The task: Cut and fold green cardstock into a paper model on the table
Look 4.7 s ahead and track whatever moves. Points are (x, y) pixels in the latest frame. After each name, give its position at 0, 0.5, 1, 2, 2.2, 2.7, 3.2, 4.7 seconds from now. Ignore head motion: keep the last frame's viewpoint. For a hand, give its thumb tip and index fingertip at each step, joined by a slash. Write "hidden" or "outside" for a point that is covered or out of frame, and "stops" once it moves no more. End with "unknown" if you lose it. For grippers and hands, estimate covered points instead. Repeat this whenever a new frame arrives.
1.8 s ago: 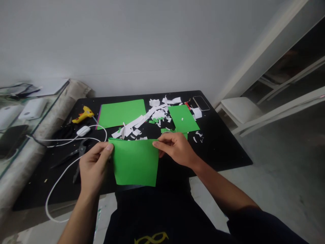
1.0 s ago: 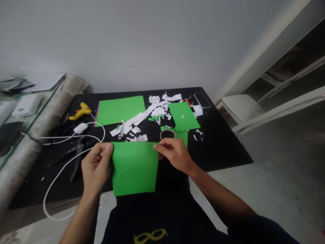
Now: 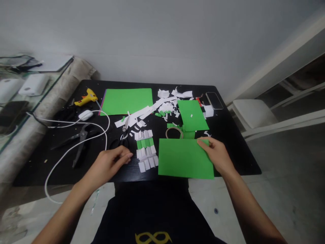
green cardstock sheet: (185, 158) (178, 157) (157, 161) (156, 157) (157, 158) (155, 162) (155, 151) (162, 165)
white folded paper model piece: (148, 159) (143, 167) (125, 162) (142, 170) (141, 170) (123, 162) hidden (136, 155)
left hand: (132, 155)/(131, 160) (139, 178)/(146, 168) (120, 160)/(125, 159) (135, 181)/(140, 171) (136, 180)/(140, 169) (118, 171)/(118, 162) unknown
right hand: (196, 140)/(196, 140) (180, 178)/(172, 169) (157, 185)/(153, 175) (156, 182)/(152, 172) (156, 181)/(152, 171) (156, 187)/(154, 176) (172, 137)/(173, 137) (153, 172)/(147, 160)

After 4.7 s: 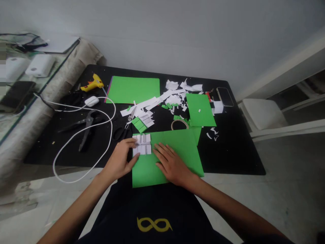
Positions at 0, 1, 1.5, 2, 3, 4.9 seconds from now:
green cardstock sheet: (166, 157) (165, 157) (166, 158) (166, 159) (166, 159) (181, 157)
white folded paper model piece: (142, 144) (140, 142) (142, 142) (134, 147) (134, 146) (137, 151)
left hand: (137, 153)/(138, 146) (136, 148)/(142, 140) (135, 148)/(141, 140) (127, 147)/(133, 142) (127, 146)/(133, 141) unknown
right hand: (156, 163)/(151, 151) (157, 163)/(152, 150) (155, 163)/(151, 150) (155, 163)/(151, 150) (160, 179)/(157, 163) (192, 140)/(183, 136)

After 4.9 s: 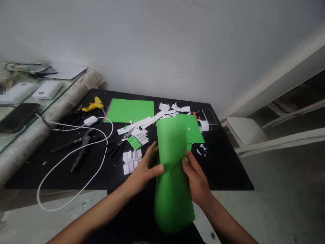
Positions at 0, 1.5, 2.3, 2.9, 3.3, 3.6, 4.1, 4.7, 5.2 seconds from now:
green cardstock sheet: (173, 173) (162, 161) (160, 162) (155, 166) (153, 167) (158, 157) (156, 160) stops
right hand: (181, 157)/(174, 153) (175, 142)/(184, 123) (175, 133)/(173, 121) (175, 135)/(173, 126) (174, 135)/(175, 127) (174, 135)/(177, 126) (175, 134)/(178, 124) stops

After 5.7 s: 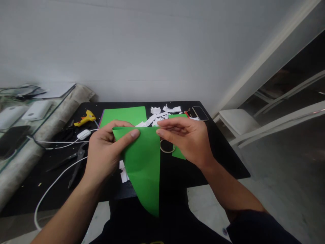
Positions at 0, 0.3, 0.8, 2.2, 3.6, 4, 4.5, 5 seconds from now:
green cardstock sheet: (143, 163) (144, 162) (144, 161) (146, 167) (168, 177) (161, 168) stops
left hand: (137, 131)/(131, 129) (125, 126)/(123, 133) (130, 128)/(126, 141) (133, 135)/(131, 138) (155, 158)/(156, 155) (143, 156)/(141, 148) (143, 154)/(140, 145) (143, 153)/(141, 145)
right hand: (156, 132)/(158, 123) (160, 127)/(162, 120) (159, 124)/(162, 118) (162, 132)/(164, 135) (157, 163)/(159, 161) (152, 150)/(156, 142) (151, 148)/(156, 140) (151, 147)/(156, 139)

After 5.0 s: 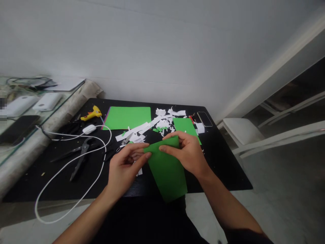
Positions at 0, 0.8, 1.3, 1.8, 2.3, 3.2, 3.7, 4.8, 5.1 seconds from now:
green cardstock sheet: (168, 169) (168, 168) (164, 169) (162, 179) (145, 181) (157, 169) (155, 169) (152, 170) (153, 170)
white folded paper model piece: (138, 169) (138, 169) (138, 169) (138, 169) (138, 169) (138, 169) (135, 166) (150, 168) (150, 167)
left hand: (149, 154)/(148, 146) (148, 150)/(146, 142) (141, 153)/(138, 145) (142, 162)/(143, 156) (116, 162)/(112, 166) (130, 181)/(127, 185) (133, 179)/(131, 167) (140, 182)/(144, 171) (141, 181)/(143, 170)
right hand: (158, 149)/(163, 141) (161, 144)/(165, 140) (163, 141)/(163, 142) (145, 159)/(145, 162) (170, 171)/(172, 176) (157, 142)/(154, 136) (154, 182)/(149, 173) (156, 177)/(151, 169) (157, 177)/(151, 169)

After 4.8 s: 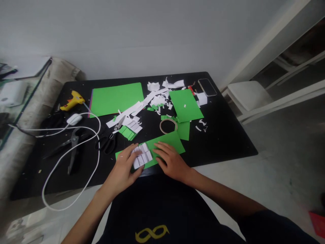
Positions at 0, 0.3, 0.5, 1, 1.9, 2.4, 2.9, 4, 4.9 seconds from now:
white folded paper model piece: (142, 156) (142, 155) (141, 154) (141, 153) (142, 153) (141, 153) (141, 153) (141, 153) (129, 148)
left hand: (141, 164)/(142, 154) (141, 164)/(142, 153) (142, 161)/(141, 152) (143, 159)/(141, 151) (144, 159)/(142, 147) (144, 159)/(142, 147) (144, 160)/(142, 147) (143, 159)/(142, 147) (132, 156)/(130, 147)
right hand: (157, 158)/(151, 151) (157, 158)/(150, 151) (157, 158)/(150, 151) (157, 157)/(151, 151) (157, 158)/(151, 151) (157, 157)/(152, 151) (156, 157)/(151, 151) (156, 157)/(151, 151) (155, 175)/(154, 159)

